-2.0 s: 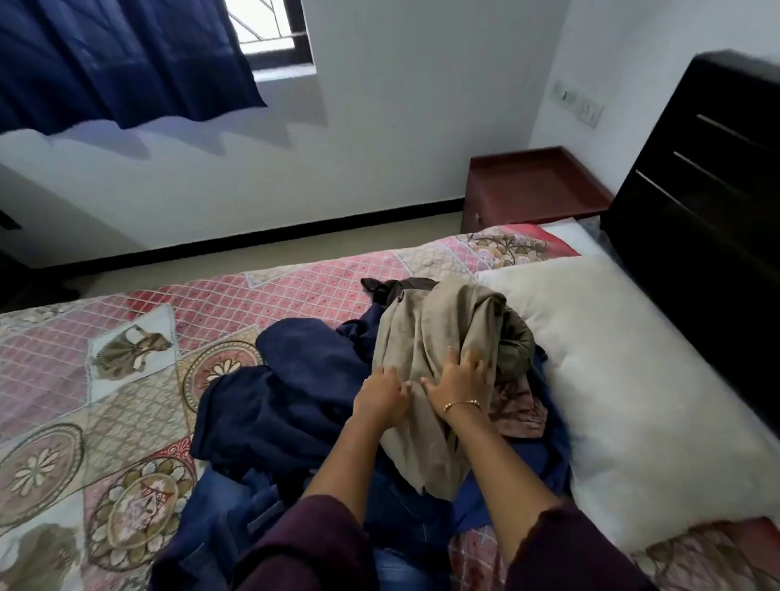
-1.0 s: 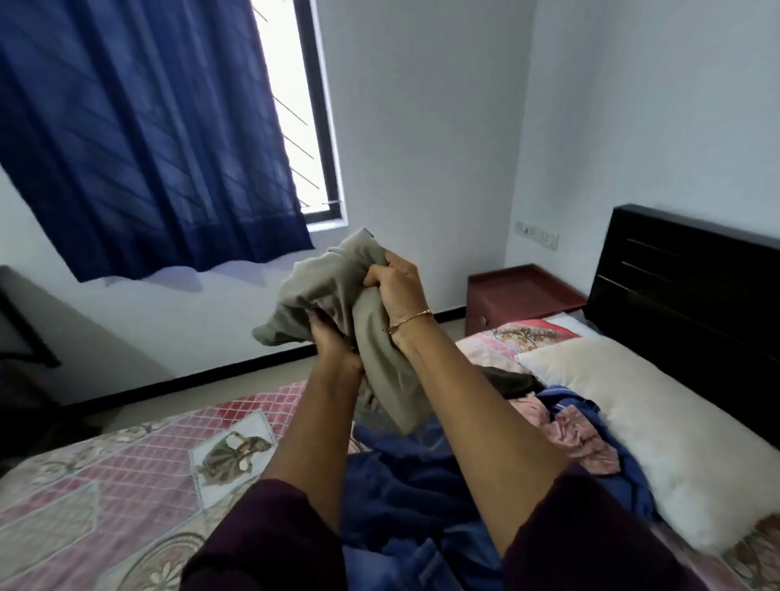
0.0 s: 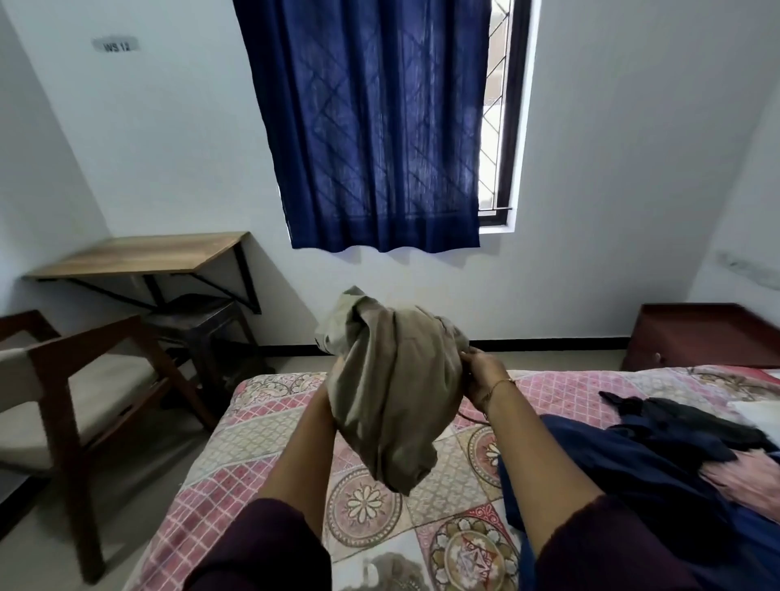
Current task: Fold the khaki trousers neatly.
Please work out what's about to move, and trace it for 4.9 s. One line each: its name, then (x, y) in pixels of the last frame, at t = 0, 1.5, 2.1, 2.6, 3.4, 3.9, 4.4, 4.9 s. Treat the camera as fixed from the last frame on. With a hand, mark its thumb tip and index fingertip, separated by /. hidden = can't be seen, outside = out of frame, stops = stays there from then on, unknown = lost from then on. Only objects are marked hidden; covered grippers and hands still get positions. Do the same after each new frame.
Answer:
khaki trousers: (392, 384) (437, 466) (418, 473) (404, 458) (386, 399) (359, 327) (414, 363) (443, 385)
left hand: (359, 370)/(367, 367) (430, 392)/(430, 392) (446, 396)/(444, 367) (424, 381)/(435, 358) (385, 269)/(371, 279) (339, 154)/(334, 154) (364, 257)/(389, 247) (378, 303)/(401, 309)
right hand: (457, 355)/(447, 348) (467, 380)/(460, 387) (459, 357)/(462, 358) (440, 372)/(418, 349) (415, 342)/(447, 312) (430, 203)/(450, 231) (543, 236)/(557, 242) (571, 285)/(603, 271)

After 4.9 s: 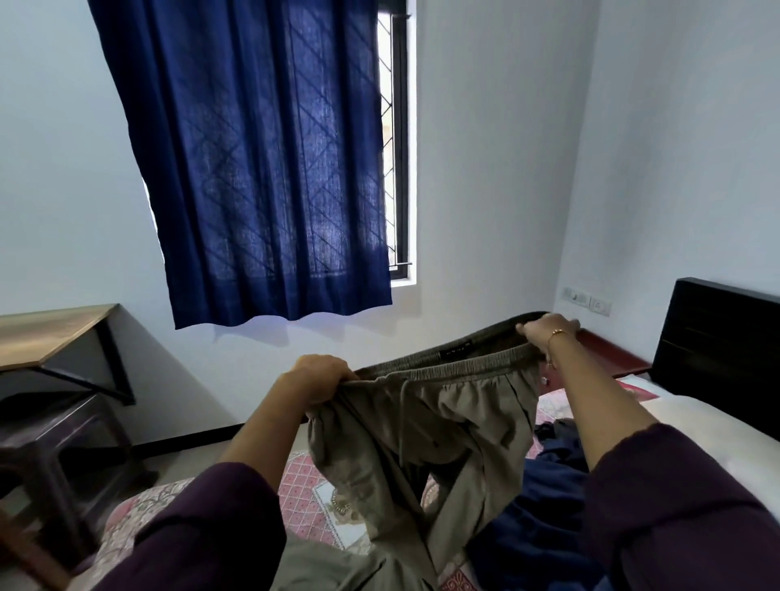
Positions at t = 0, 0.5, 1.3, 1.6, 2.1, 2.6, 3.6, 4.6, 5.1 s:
khaki trousers: (420, 457) (416, 455) (389, 421) (397, 435) (398, 440) (397, 461) (362, 450) (404, 468) (432, 557)
left hand: (340, 379)/(362, 381) (332, 401)/(329, 397) (287, 310)/(271, 314) (291, 342)/(297, 348) (382, 317)/(378, 324) (381, 307)/(382, 307) (345, 263)/(339, 274) (286, 436)/(287, 433) (296, 564)/(300, 566)
right hand: (517, 338)/(535, 322) (534, 302)/(525, 302) (501, 321)/(513, 318) (508, 338)/(517, 331) (419, 310)/(426, 307) (394, 309)/(398, 300) (380, 419)/(393, 395) (414, 511)/(417, 502) (313, 577)/(318, 536)

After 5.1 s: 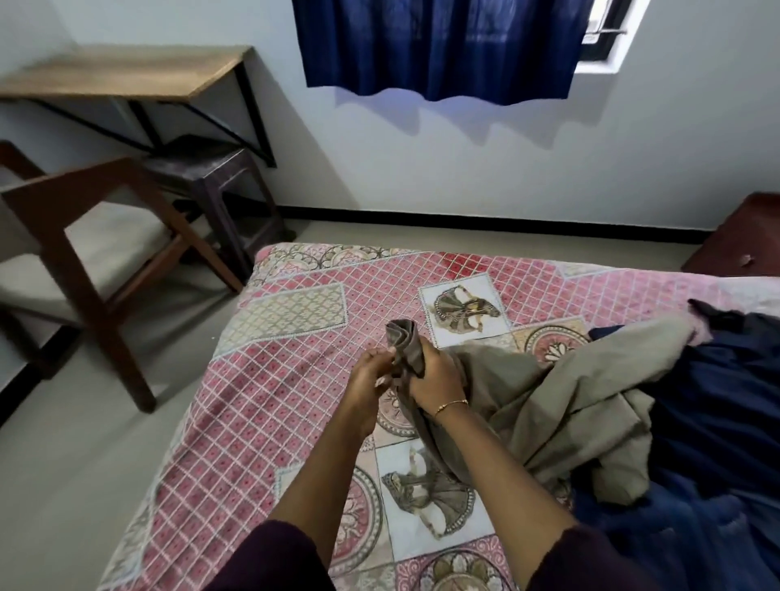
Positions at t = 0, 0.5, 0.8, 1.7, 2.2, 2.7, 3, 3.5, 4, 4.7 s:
khaki trousers: (542, 408) (473, 399) (380, 387) (389, 390) (465, 389) (524, 393) (568, 392) (633, 394) stops
pile of mostly blue clothes: (707, 451) (707, 451) (707, 451) (707, 451) (707, 451) outside outside outside outside outside
left hand: (392, 353)/(395, 357) (326, 360)/(334, 351) (222, 389)/(226, 371) (376, 428)/(379, 423) (573, 459)/(566, 459) (624, 469)/(600, 455) (700, 455)/(653, 425) outside/(750, 390) outside outside
right hand: (406, 368)/(417, 335) (328, 401)/(333, 373) (225, 435)/(222, 416) (417, 444)/(424, 429) (572, 484)/(572, 472) (701, 539)/(686, 532) (753, 551)/(744, 525) outside outside outside

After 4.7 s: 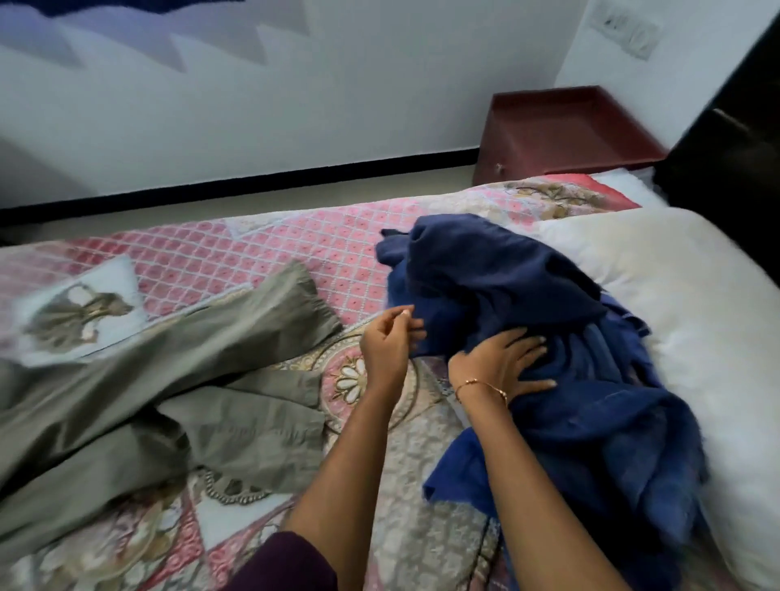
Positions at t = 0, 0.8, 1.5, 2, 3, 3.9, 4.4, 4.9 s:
khaki trousers: (140, 414) outside outside outside outside outside outside outside
pile of mostly blue clothes: (555, 353) (518, 329) stops
left hand: (391, 321)/(404, 320) outside (119, 533)/(136, 524) (184, 580)/(184, 585) outside outside outside outside
right hand: (456, 355)/(520, 331) (204, 424)/(173, 370) (265, 554)/(265, 533) (354, 534)/(370, 535) (358, 572)/(386, 543) (14, 485)/(32, 461) outside outside

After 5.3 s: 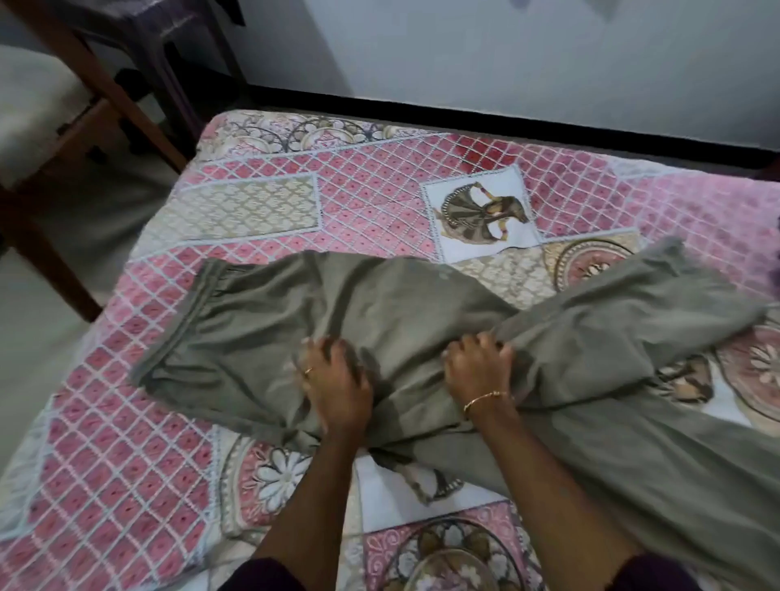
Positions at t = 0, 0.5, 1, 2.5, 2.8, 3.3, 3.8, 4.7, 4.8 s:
khaki trousers: (451, 366) (491, 388) (548, 415) (703, 465) (674, 454) (715, 448) (684, 429) (628, 427) (624, 436)
left hand: (354, 366)/(339, 347) (572, 358)/(556, 354) (728, 406)/(704, 360) outside outside outside outside outside outside
right hand: (450, 356)/(455, 365) (575, 433)/(584, 430) (720, 352)/(714, 354) outside outside outside outside outside outside

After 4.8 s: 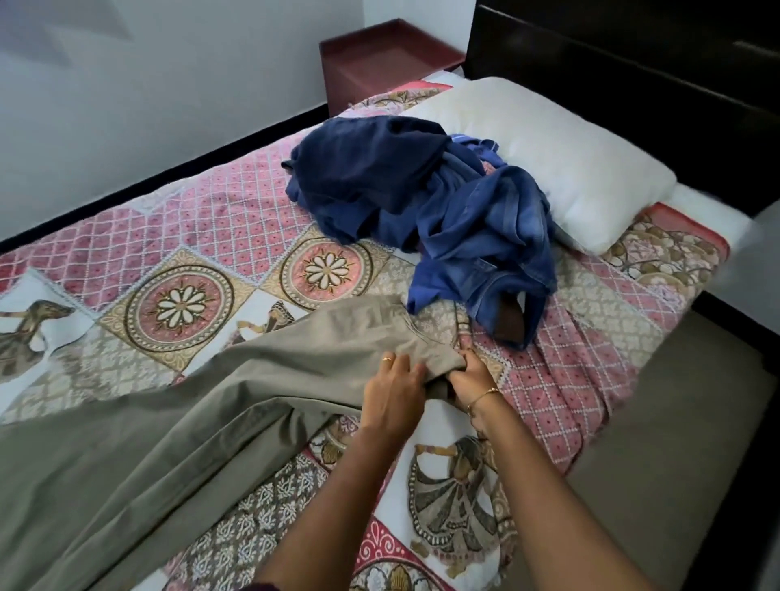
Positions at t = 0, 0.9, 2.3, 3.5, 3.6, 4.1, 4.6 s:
khaki trousers: (183, 445) (79, 450) (78, 509) outside outside hidden hidden
left hand: (419, 407)/(422, 377) (314, 262)/(325, 269) (72, 576)/(60, 588) outside outside unknown
right hand: (440, 374)/(438, 356) (344, 278)/(356, 263) (269, 418)/(260, 397) outside outside unknown

